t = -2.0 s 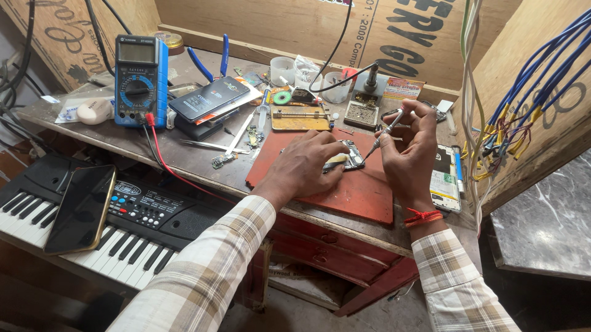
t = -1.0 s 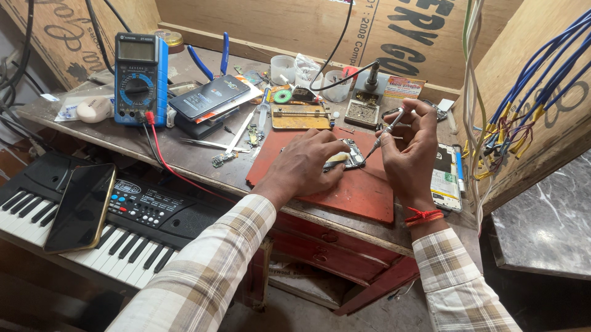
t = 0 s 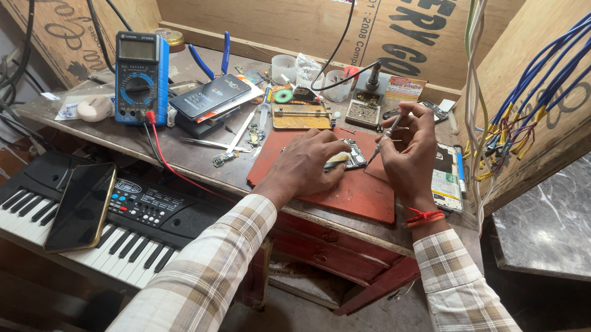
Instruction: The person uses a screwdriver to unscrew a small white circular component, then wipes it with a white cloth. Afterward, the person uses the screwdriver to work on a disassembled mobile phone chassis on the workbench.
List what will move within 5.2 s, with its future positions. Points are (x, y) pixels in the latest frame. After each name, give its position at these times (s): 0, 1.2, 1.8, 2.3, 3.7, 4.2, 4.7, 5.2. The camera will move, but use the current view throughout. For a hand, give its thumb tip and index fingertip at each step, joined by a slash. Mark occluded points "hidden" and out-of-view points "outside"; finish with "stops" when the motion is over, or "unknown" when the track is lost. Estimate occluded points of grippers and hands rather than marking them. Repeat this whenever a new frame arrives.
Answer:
small silver precision screwdriver: (383, 141) (386, 132) (380, 131) (368, 123) (375, 124) stops
right hand: (386, 136)/(401, 107) (381, 128)/(411, 102) (370, 131)/(398, 106) (369, 119)/(372, 94) (378, 113)/(391, 96) (370, 116)/(387, 91) (377, 115)/(393, 89) (374, 118)/(393, 89)

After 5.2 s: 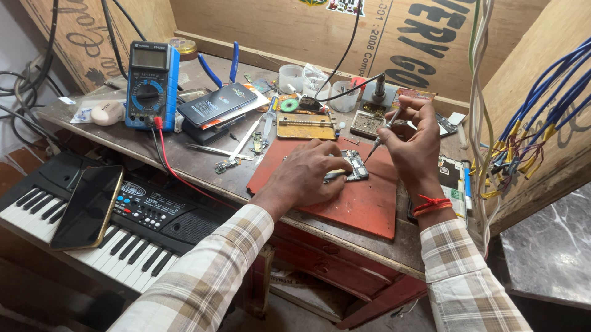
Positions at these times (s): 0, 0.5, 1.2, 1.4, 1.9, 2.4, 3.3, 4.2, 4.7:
right hand: (380, 129)/(399, 101) (382, 131)/(401, 101) (382, 130)/(401, 101) (383, 130)/(400, 101) (383, 129)/(401, 100) (380, 129)/(398, 99) (376, 137)/(394, 96) (367, 162)/(373, 138) (365, 158)/(367, 133)

